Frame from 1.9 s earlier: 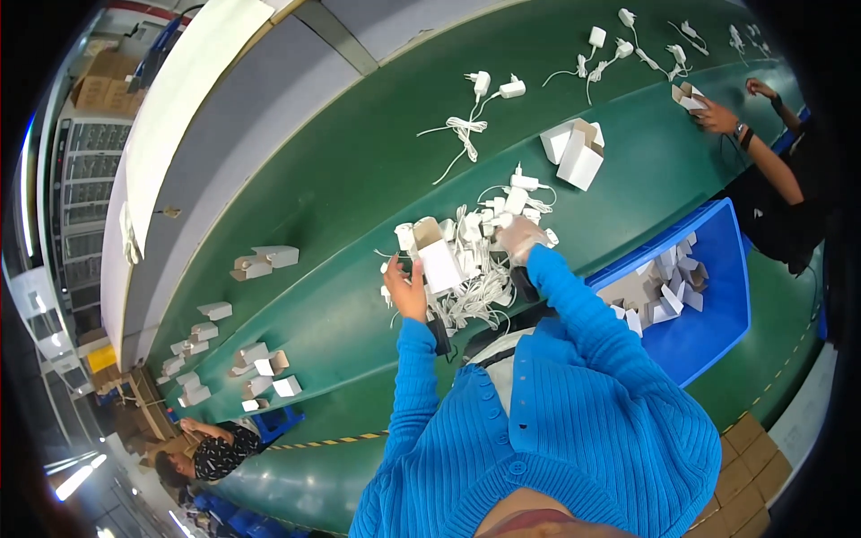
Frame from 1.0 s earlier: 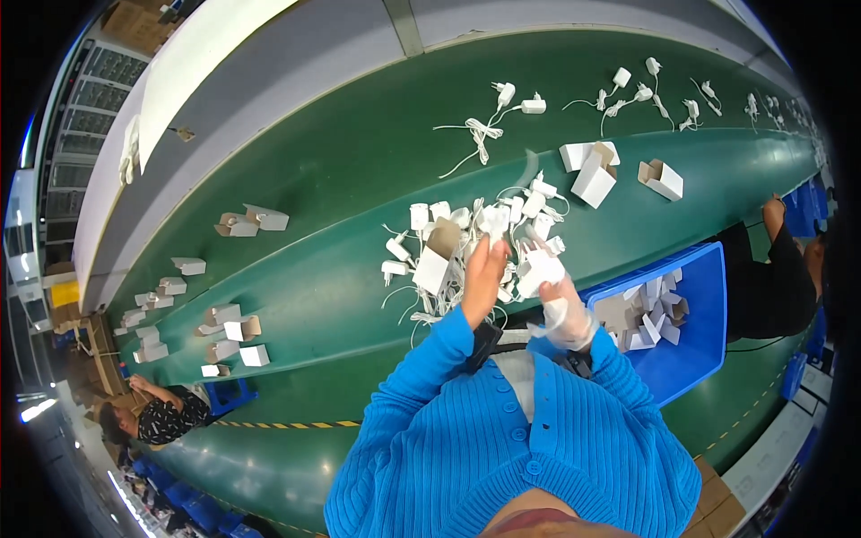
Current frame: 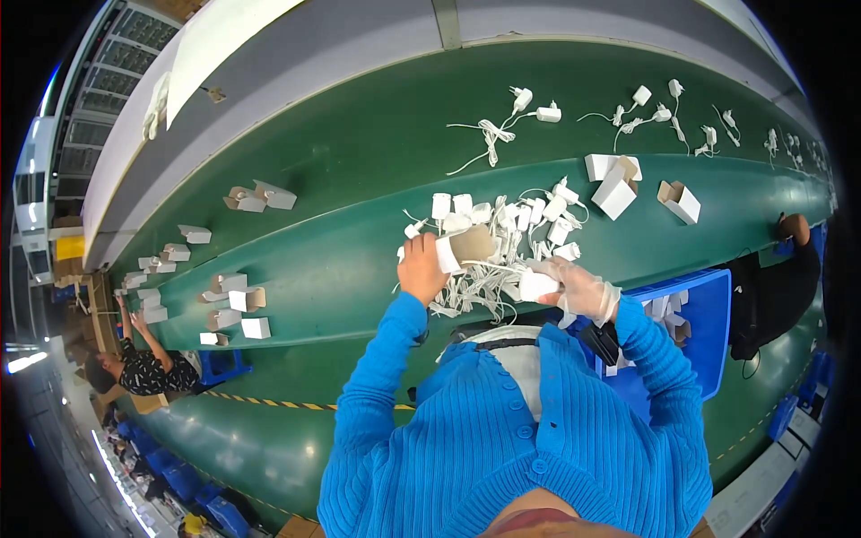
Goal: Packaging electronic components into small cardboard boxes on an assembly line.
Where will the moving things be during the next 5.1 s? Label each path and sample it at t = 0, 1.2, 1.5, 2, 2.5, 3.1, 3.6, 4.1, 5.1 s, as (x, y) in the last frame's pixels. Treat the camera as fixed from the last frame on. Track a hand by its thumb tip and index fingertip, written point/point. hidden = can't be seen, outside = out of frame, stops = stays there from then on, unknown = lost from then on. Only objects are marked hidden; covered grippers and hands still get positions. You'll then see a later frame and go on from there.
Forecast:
small white cardboard box: (460, 249) (489, 245) (490, 204) (326, 150) stops
small white cardboard box: (616, 188) (616, 188) (616, 188) (616, 188) (616, 188) (616, 188) (610, 186) (598, 184) (508, 198)
white power adapter with cable: (537, 285) (496, 255) hidden hidden hidden hidden hidden hidden hidden
white power adapter with cable: (548, 114) (548, 114) (548, 114) (520, 161) (546, 240) (536, 260) (624, 291) (633, 264) (519, 218)
left hand: (449, 269)/(433, 244) (499, 283)/(489, 243) (491, 246)/(484, 206) (377, 206)/(352, 190) (497, 197)/(513, 203) (528, 197)/(557, 212) (604, 216)/(584, 178) (551, 203)/(568, 165) (500, 229)/(508, 186)
right hand: (541, 294)/(532, 267) (512, 261)/(499, 250) (501, 245)/(485, 236) (530, 165)/(524, 148) (554, 234)/(558, 202) (549, 260)/(554, 226) (626, 286)/(629, 281) (668, 268)/(649, 241) (521, 227)/(508, 207)

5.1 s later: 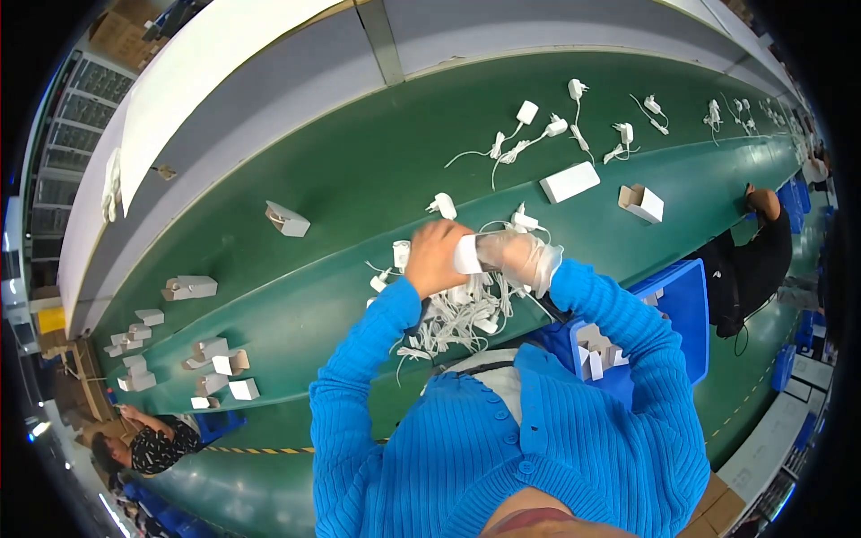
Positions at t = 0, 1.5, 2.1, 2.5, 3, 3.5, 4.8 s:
small white cardboard box: (465, 254) (331, 221) stops
small white cardboard box: (570, 182) (570, 182) (534, 198) (550, 240) (522, 239) (339, 164) hidden
white power adapter with cable: (443, 206) (581, 262) (648, 261) (568, 249) hidden hidden hidden
left hand: (465, 272)/(466, 230) (554, 222)/(546, 205) (517, 225)/(519, 189) (517, 269)/(531, 226) (504, 265)/(514, 225) (360, 175)/(345, 152) (634, 319)/(644, 291)
right hand: (485, 266)/(470, 249) (564, 271)/(571, 254) (630, 279)/(630, 253) (548, 259)/(540, 237) (515, 255)/(506, 241) (643, 365)/(657, 356) (645, 340)/(637, 327)

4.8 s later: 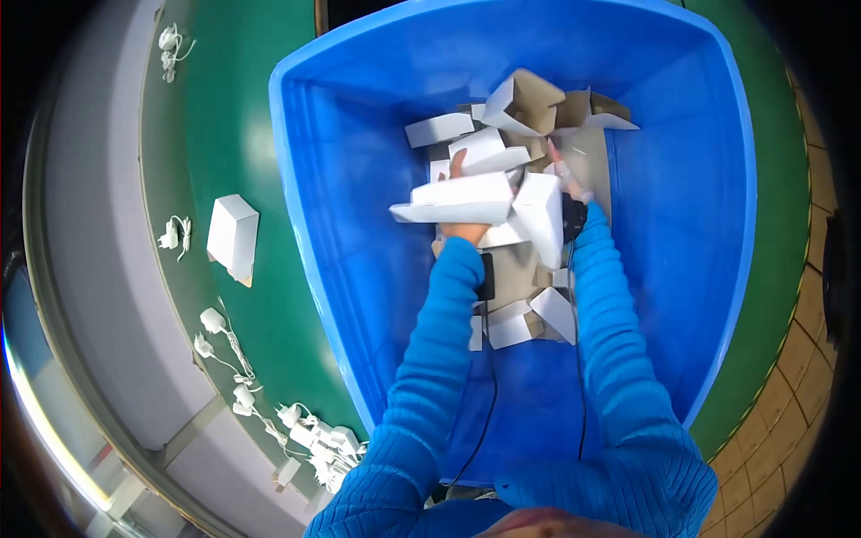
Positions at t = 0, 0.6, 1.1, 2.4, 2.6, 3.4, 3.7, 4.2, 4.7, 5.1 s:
white power adapter with cable: (219, 417) (219, 417) (219, 417) (219, 417) (219, 417) (219, 417) (219, 417) (272, 432) (333, 468) (326, 490)
bunch of white cardboard boxes: (491, 195) (540, 207) (186, 378) hidden hidden hidden hidden hidden hidden hidden
bunch of white cardboard boxes: hidden hidden hidden (510, 295) (507, 292) (268, 456) stops
left hand: (495, 192)/(449, 152) (552, 236)/(500, 192) (200, 393)/(184, 384) (493, 268)/(497, 268) (508, 261)/(505, 258) (290, 530)/(283, 516) outside outside (305, 489)/(300, 486) (296, 502)/(291, 490)
right hand: (553, 146)/(524, 157) (503, 247)/(453, 256) (158, 348)/(158, 327) (512, 254)/(524, 242) (503, 251)/(506, 242) (219, 429)/(204, 403) (223, 479)/(216, 455) (267, 444)/(257, 446) (327, 482)/(316, 482) (322, 523)/(299, 505)

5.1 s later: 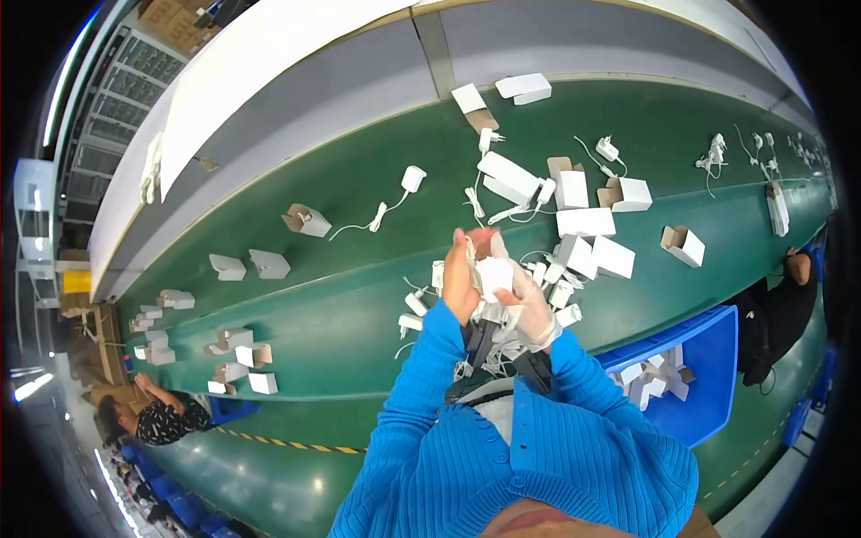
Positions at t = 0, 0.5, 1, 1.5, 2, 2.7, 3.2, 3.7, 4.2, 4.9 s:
white power adapter with cable: (494, 277) (521, 265) (622, 256) (587, 240) (483, 237) hidden hidden hidden hidden hidden
white power adapter with cable: (413, 178) (413, 178) (413, 178) (413, 178) (413, 178) (395, 203) (487, 242) (494, 236) (541, 242) (499, 232)
small white cardboard box: (509, 178) (509, 178) (513, 179) (497, 203) (470, 241) (311, 207) stops
small white cardboard box: (472, 105) (472, 105) (472, 105) (472, 105) (472, 105) (472, 105) (472, 105) (472, 105) (417, 141) (419, 224)
left hand: (457, 230)/(487, 230) (507, 217)/(532, 218) (527, 200)/(502, 165) (501, 239)/(492, 188) (488, 274)/(469, 221) (372, 249)/(373, 251) (440, 218)/(435, 197) (464, 239)/(472, 203) (396, 141)/(424, 130) (386, 238)/(392, 208)
right hand: (496, 289)/(497, 249) (523, 268)/(517, 248) (621, 262)/(615, 252) (608, 234)/(580, 230) (496, 244)/(475, 235) (390, 205)/(399, 202) (495, 234)/(474, 230) (502, 218)/(477, 224) (537, 248)/(529, 242) (495, 248)/(495, 208)

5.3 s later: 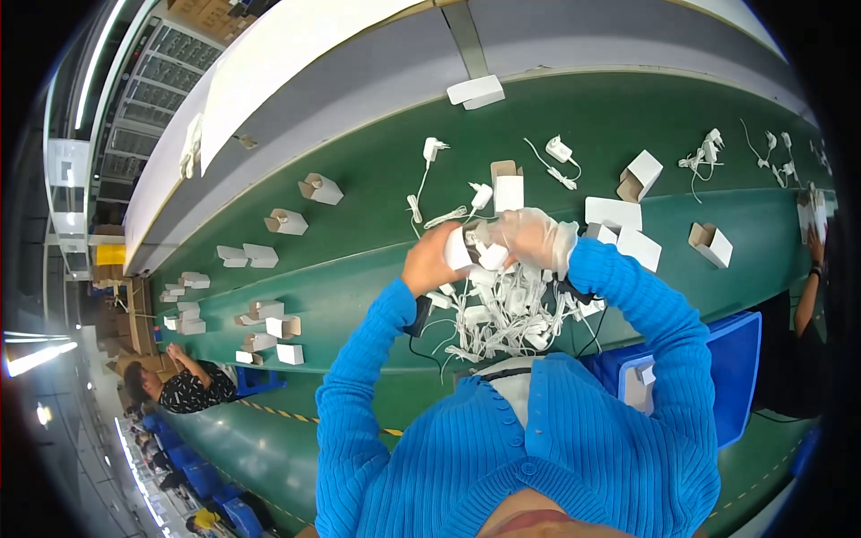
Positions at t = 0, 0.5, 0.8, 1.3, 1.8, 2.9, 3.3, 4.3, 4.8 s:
white power adapter with cable: (480, 196) (480, 196) (470, 210) (487, 247) (516, 266) (532, 225) (493, 232) hidden hidden
white power adapter with cable: (558, 149) (558, 149) (558, 149) (558, 149) (558, 149) (558, 149) (558, 149) (492, 169) (532, 176)
small white cardboard box: (461, 247) (455, 251) (342, 223) (298, 231) stops
small white cardboard box: (507, 188) (507, 188) (507, 188) (507, 188) (507, 188) (455, 198) (475, 228) (400, 204) (373, 198)
left hand: (466, 271)/(458, 226) (476, 280)/(468, 236) (372, 232)/(348, 220) (437, 238)/(473, 235) (476, 224)/(489, 215) (462, 222)/(439, 200) (471, 243)/(479, 208) (422, 222)/(398, 197) (457, 197)/(486, 191)
right hand: (503, 259)/(492, 238) (481, 271)/(467, 263) (479, 208)/(462, 192) (508, 247)/(500, 238) (537, 263)/(518, 239) (537, 239)/(533, 226) (509, 237)/(493, 215) (500, 172)/(508, 149) (539, 179)/(520, 163)

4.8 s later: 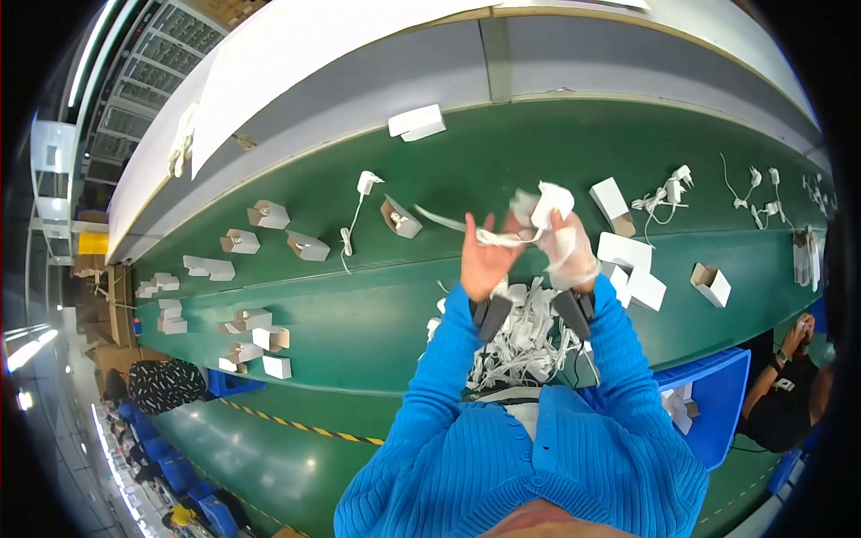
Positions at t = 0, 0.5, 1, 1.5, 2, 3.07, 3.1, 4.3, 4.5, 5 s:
white power adapter with cable: (552, 206) (521, 223) (593, 253) (573, 225) (617, 256) (573, 283) (572, 279) (414, 217) stops
white power adapter with cable: (366, 182) (366, 182) (366, 182) (366, 182) (366, 182) (366, 182) (366, 182) (366, 182) (298, 204) (279, 214)
small white cardboard box: (417, 122) (417, 122) (374, 143) (412, 142) (476, 194) (532, 279) (532, 277) (414, 218) stops
left hand: (468, 217)/(499, 214) (491, 187)/(512, 192) (382, 130)/(377, 145) (437, 147)/(392, 145) (468, 235)/(472, 192) (513, 314)/(528, 260) (512, 315)/(527, 262) (331, 229)/(329, 217) (289, 224)/(276, 216) (280, 252)/(270, 244)
right hand: (559, 209)/(538, 189) (510, 243)/(514, 217) (582, 280)/(593, 253) (575, 258)/(569, 246) (623, 267)/(588, 263) (578, 298)/(564, 265) (575, 296)/(564, 261) (590, 270)/(583, 259) (594, 268)/(588, 259) (530, 300)/(526, 279)

